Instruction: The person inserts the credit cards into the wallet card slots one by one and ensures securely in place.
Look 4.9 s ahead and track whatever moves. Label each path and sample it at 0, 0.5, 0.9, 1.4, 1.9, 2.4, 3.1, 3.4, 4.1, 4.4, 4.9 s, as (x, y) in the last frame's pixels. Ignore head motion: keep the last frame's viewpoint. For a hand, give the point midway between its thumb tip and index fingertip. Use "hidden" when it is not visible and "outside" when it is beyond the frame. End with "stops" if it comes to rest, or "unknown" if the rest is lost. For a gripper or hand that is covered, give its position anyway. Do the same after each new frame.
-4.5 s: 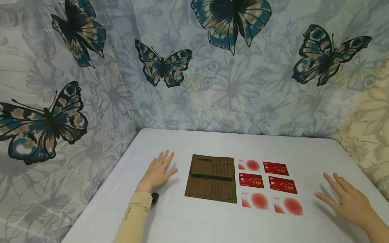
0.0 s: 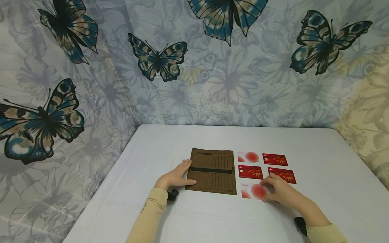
white card with red circle: (254, 192) (254, 192) (254, 191) (255, 191) (250, 181) (237, 176) (226, 179) (225, 178) (222, 181) stops
right hand: (266, 195) (267, 195) (266, 193) (268, 191) (266, 181) (252, 176) (239, 176) (238, 175) (235, 178) (234, 178) (232, 178)

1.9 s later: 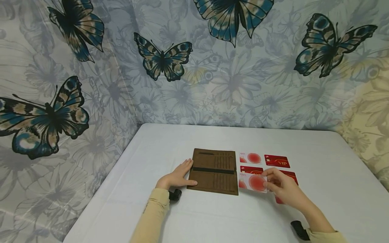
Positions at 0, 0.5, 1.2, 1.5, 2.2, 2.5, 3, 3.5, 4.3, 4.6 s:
white card with red circle: (253, 182) (240, 177) (228, 180) (227, 178) (225, 182) (224, 181) (222, 181) (220, 181) (217, 180) (217, 180)
right hand: (268, 182) (255, 177) (242, 177) (241, 176) (237, 179) (236, 178) (234, 179) (231, 178) (224, 177) (223, 177)

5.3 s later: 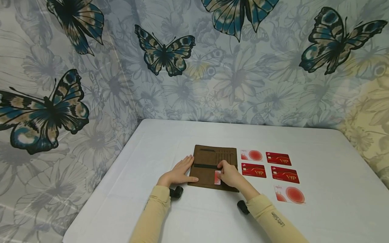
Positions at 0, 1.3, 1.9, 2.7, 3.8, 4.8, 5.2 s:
right hand: (223, 172) (226, 182) (225, 182) (224, 185) (226, 185) (273, 181) (293, 183)

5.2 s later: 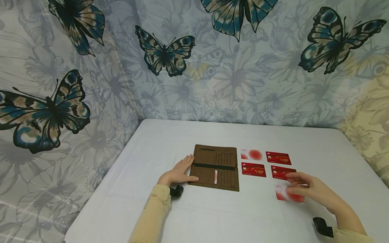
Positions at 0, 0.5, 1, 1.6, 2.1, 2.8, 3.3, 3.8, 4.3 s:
white card with red circle: (289, 194) (289, 194) (289, 194) (289, 194) (289, 194) (290, 193) (284, 188) (265, 172) (249, 169)
right hand: (293, 183) (303, 189) (305, 192) (305, 195) (305, 195) (308, 190) (303, 184) (284, 171) (267, 167)

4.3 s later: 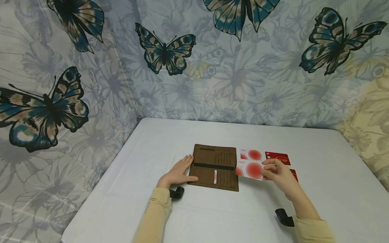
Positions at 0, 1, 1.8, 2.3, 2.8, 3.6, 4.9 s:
white card with red circle: (250, 169) (231, 172) (229, 174) (229, 179) (226, 178) (222, 178) (220, 177)
right hand: (267, 167) (246, 170) (245, 171) (244, 176) (240, 175) (231, 174) (229, 175)

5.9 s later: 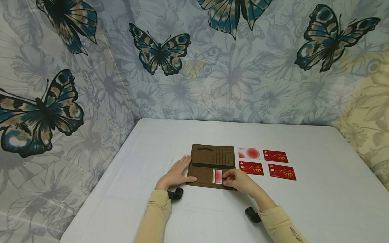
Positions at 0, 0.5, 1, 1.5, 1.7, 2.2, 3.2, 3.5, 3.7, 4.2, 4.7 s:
right hand: (229, 182) (228, 183) (226, 184) (225, 185) (225, 186) (224, 187) (223, 187) (224, 187) (226, 186) (241, 180) (252, 173)

